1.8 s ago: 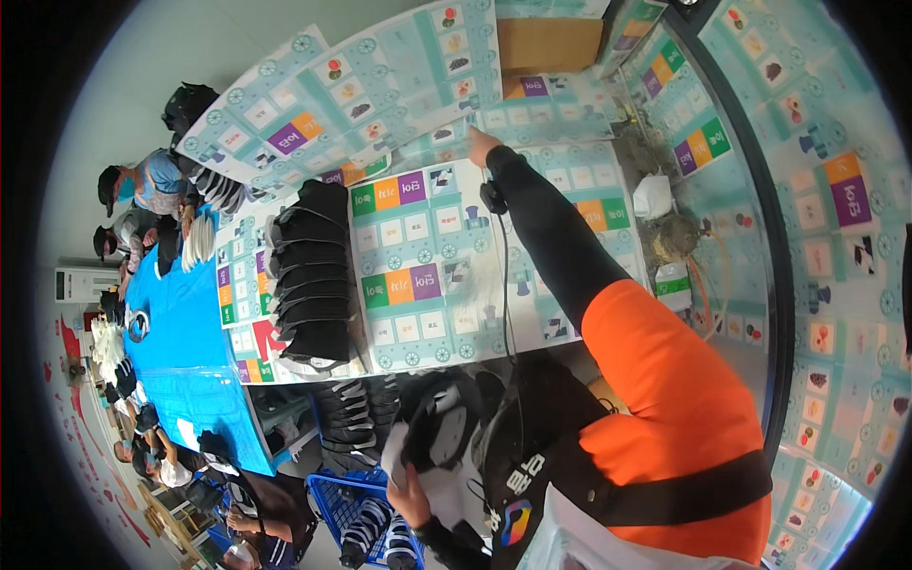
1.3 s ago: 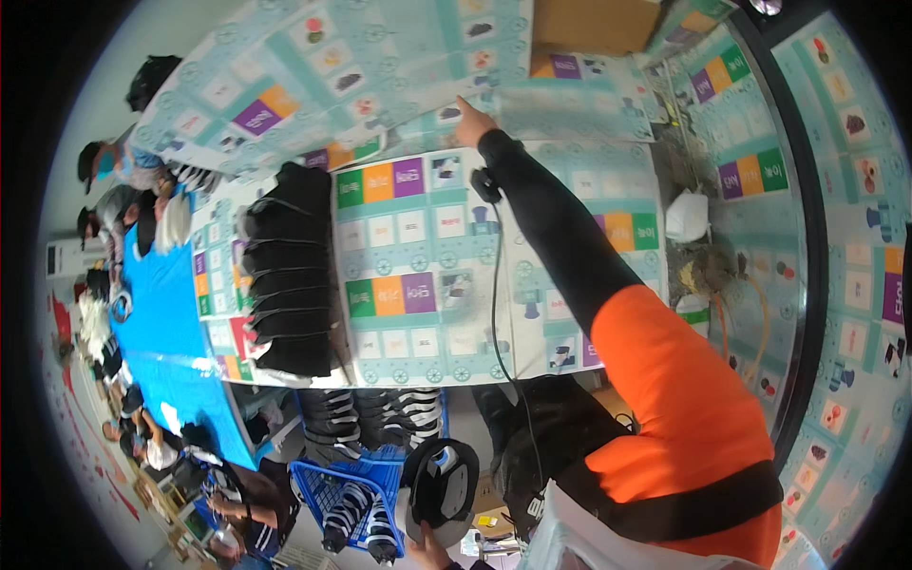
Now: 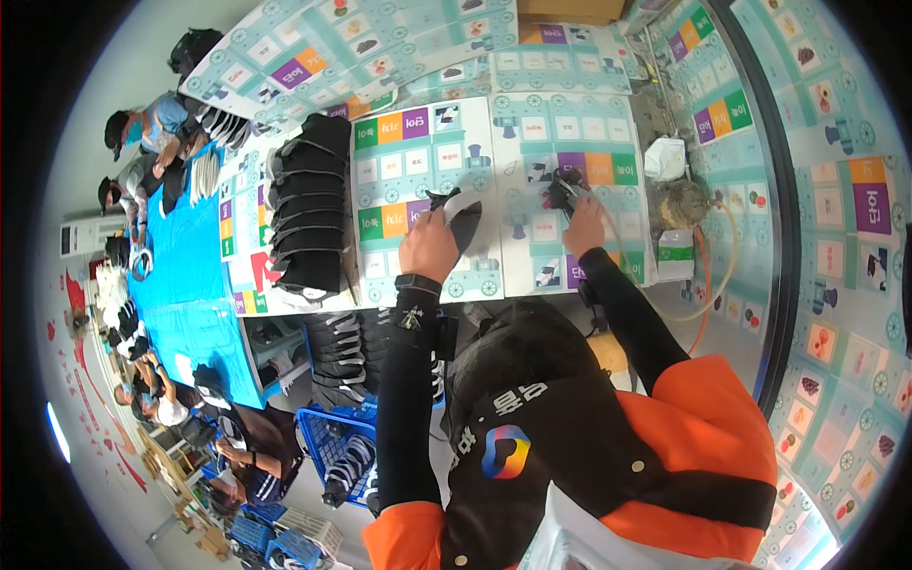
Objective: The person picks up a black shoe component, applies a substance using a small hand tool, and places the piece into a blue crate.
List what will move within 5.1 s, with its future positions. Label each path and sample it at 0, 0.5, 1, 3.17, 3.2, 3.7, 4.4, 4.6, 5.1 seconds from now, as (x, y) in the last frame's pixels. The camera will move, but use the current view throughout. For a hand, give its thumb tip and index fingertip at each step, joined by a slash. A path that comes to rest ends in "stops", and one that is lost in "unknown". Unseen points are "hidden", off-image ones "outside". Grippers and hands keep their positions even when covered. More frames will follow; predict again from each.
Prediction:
spray gun with hose: (566, 191) (550, 200) (494, 250) (508, 233) (510, 231) (525, 232) (543, 194) (550, 198) (550, 198)
black and grey shoe upper: (457, 219) (453, 224) (453, 224) (457, 222) (458, 221) (433, 243) (151, 270) stops
black and grey shoe upper: (306, 272) (306, 272) (306, 272) (306, 272) (306, 272) (306, 272) (298, 282) (323, 306) (411, 299)
left hand: (448, 228)/(441, 213) (444, 225)/(435, 219) (445, 234)/(437, 221) (449, 229)/(442, 214) (449, 229)/(441, 213) (398, 254)/(388, 260) (305, 275)/(303, 263) (316, 289)/(305, 263) (397, 291)/(390, 276)
right hand: (574, 224)/(583, 197) (551, 221)/(545, 213) (504, 260)/(504, 260) (517, 249)/(515, 245) (518, 247)/(516, 243) (528, 247)/(525, 238) (526, 229)/(522, 216) (439, 274)/(430, 248) (422, 258)/(409, 248)

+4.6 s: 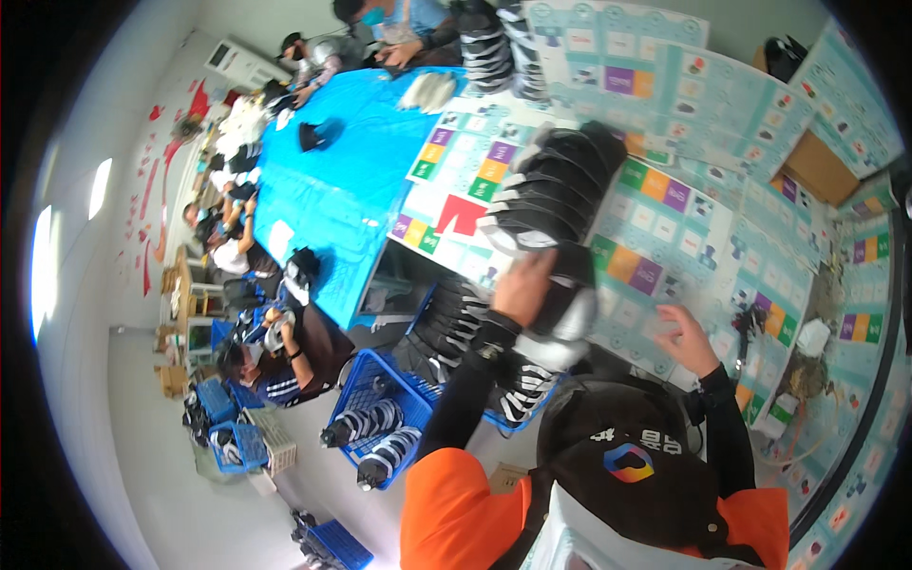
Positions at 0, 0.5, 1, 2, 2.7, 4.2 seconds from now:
spray gun with hose: (748, 322) (748, 322) (748, 322) (750, 318) (718, 337) (707, 343)
black and grey shoe upper: (560, 304) (633, 347) (651, 342) (722, 306) (740, 319) (748, 333)
left hand: (544, 281)/(553, 251) (609, 329)/(609, 311) (609, 303)/(614, 307) (672, 299)/(672, 277) (692, 305)/(683, 293) (682, 312)/(675, 296)
right hand: (658, 337)/(662, 312) (658, 317)/(653, 303) (664, 302)/(665, 302) (733, 340)/(746, 324) (709, 352)/(702, 348) (698, 354)/(696, 349)

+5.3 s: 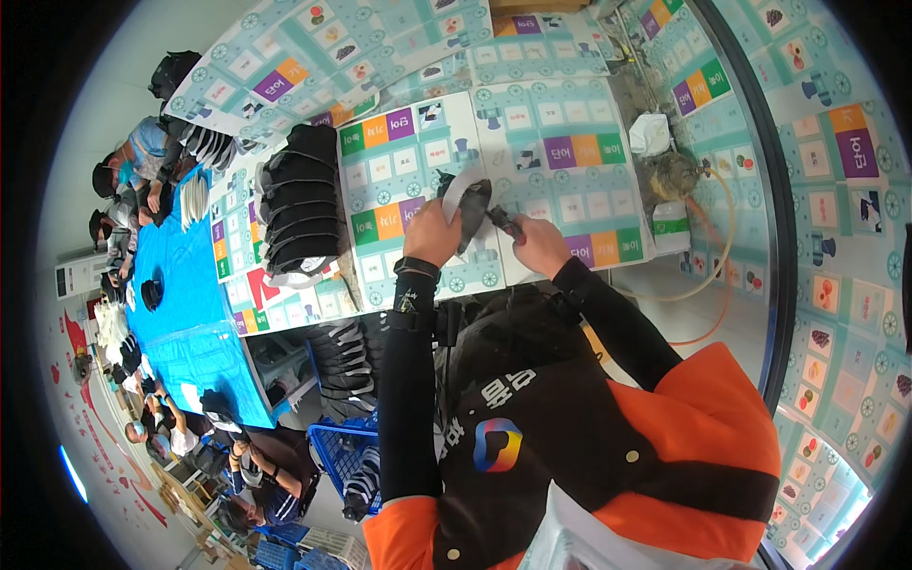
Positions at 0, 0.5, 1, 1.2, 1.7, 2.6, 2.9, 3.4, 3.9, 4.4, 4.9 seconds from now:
spray gun with hose: (504, 222) (487, 248) (578, 171) (557, 171) stops
black and grey shoe upper: (467, 205) (462, 211) (194, 287) (152, 266) stops
black and grey shoe upper: (302, 255) (302, 255) (302, 255) (301, 257) (332, 295) (425, 244) (424, 269) (427, 285) (414, 268) (449, 221) (470, 206)
black and grey shoe upper: (301, 229) (301, 229) (301, 229) (301, 229) (307, 250) (320, 291) stops
left hand: (457, 212)/(443, 211) (440, 221)/(428, 213) (235, 345)/(237, 338) (294, 282)/(277, 270) (298, 290)/(293, 278) (291, 303)/(278, 295) (388, 273)/(372, 252) (370, 271)/(373, 274) (360, 269)/(349, 245) (420, 224)/(413, 212) (462, 210)/(454, 200)
right hand: (518, 236)/(519, 230) (501, 257)/(500, 250) (578, 188)/(581, 166) (561, 197)/(559, 178) (445, 240)/(441, 234) (439, 191)/(443, 178) (422, 232)/(428, 222) (411, 244)/(421, 248) (424, 229)/(406, 210) (547, 207)/(557, 184) (556, 194)/(560, 185)

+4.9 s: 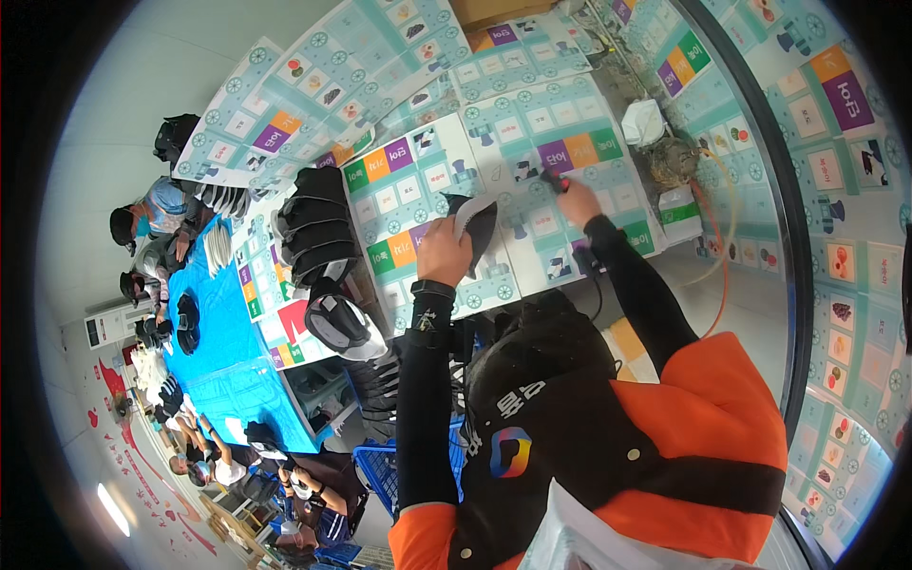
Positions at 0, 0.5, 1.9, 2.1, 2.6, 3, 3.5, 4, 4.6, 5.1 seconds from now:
spray gun with hose: (554, 180) (512, 249) (497, 262) (500, 261) (502, 267) (506, 243) (516, 240) (552, 210) (559, 192) (559, 195)
black and grey shoe upper: (472, 228) (470, 231) (450, 243) (449, 244) (454, 246) (466, 237) (470, 236) (430, 283) (173, 395) (173, 395)
black and grey shoe upper: (342, 322) (342, 322) (342, 322) (342, 322) (342, 322) (342, 322) (342, 322) (342, 322) (361, 308) (400, 305)
left hand: (460, 236)/(452, 227) (457, 235)/(450, 222) (446, 252)/(437, 241) (447, 251)/(437, 242) (450, 253)/(440, 240) (464, 236)/(455, 228) (462, 241)/(453, 225) (423, 307)/(418, 309) (325, 335)/(298, 338) (359, 336)/(345, 322)
right hand: (555, 201)/(558, 191) (518, 261)/(522, 259) (504, 272)/(508, 263) (508, 272)/(510, 264) (510, 275)/(518, 273) (513, 254)/(517, 250) (524, 252)/(525, 243) (549, 225)/(551, 218) (556, 222)/(551, 211) (406, 306)/(391, 287)

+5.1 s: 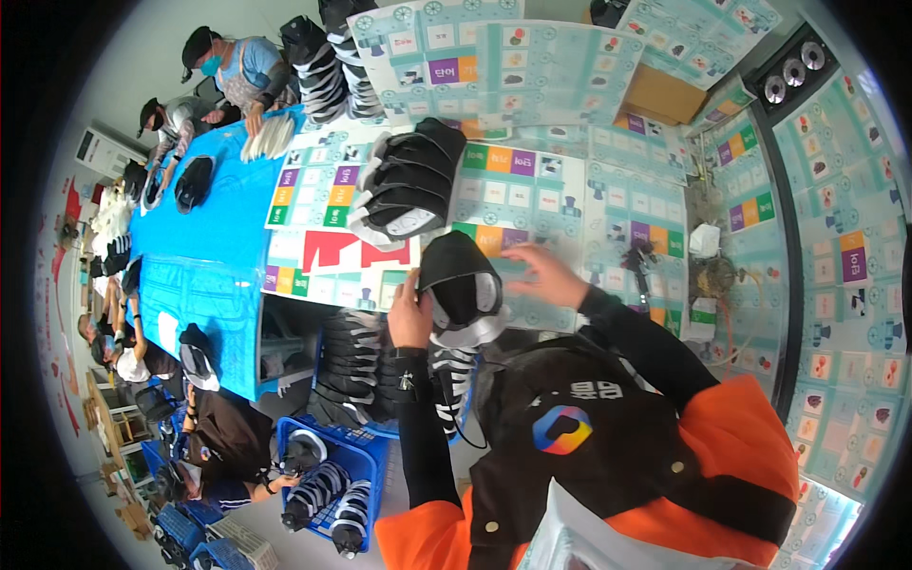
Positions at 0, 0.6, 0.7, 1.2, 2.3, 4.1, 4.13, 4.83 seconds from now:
spray gun with hose: (638, 262) (638, 262) (638, 262) (638, 262) (638, 262) (593, 271) (593, 271) (585, 284)
black and grey shoe upper: (462, 288) (503, 315) (505, 317) (528, 304) (588, 247) (616, 247) stops
left hand: (426, 293)/(419, 271) (459, 309)/(461, 309) (461, 306)/(462, 306) (482, 292)/(482, 295) (533, 247)/(525, 242) (560, 258)/(555, 250) stops
right hand: (516, 284)/(509, 259) (511, 286)/(512, 284) (512, 284)/(512, 283) (533, 279)/(531, 278) (595, 278)/(604, 252) (587, 283)/(585, 282) (586, 283)/(584, 282) (583, 298)/(578, 296)

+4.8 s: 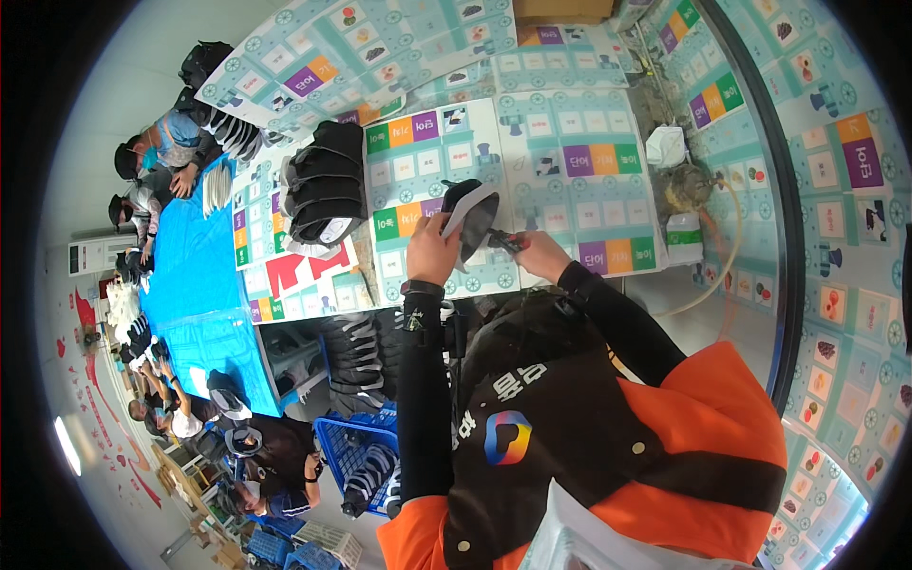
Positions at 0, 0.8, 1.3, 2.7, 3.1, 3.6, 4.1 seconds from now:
spray gun with hose: (504, 241) (516, 228) (522, 231) (578, 192) (589, 199) stops
black and grey shoe upper: (469, 215) (473, 210) (474, 209) (114, 312) (114, 312) hidden hidden
black and grey shoe upper: (322, 225) (322, 225) (322, 225) (312, 228) (325, 250) (417, 291) (423, 284)
left hand: (456, 226)/(450, 217) (461, 218)/(452, 212) (463, 221)/(457, 213) (320, 215)/(319, 213) (308, 262)/(299, 248) (396, 303)/(388, 299) (389, 288)/(394, 287)
right hand: (514, 253)/(512, 250) (526, 241)/(525, 236) (532, 243)/(533, 239) (561, 229)/(558, 217) (514, 237)/(511, 222) (408, 263)/(395, 254) (424, 255)/(415, 243)

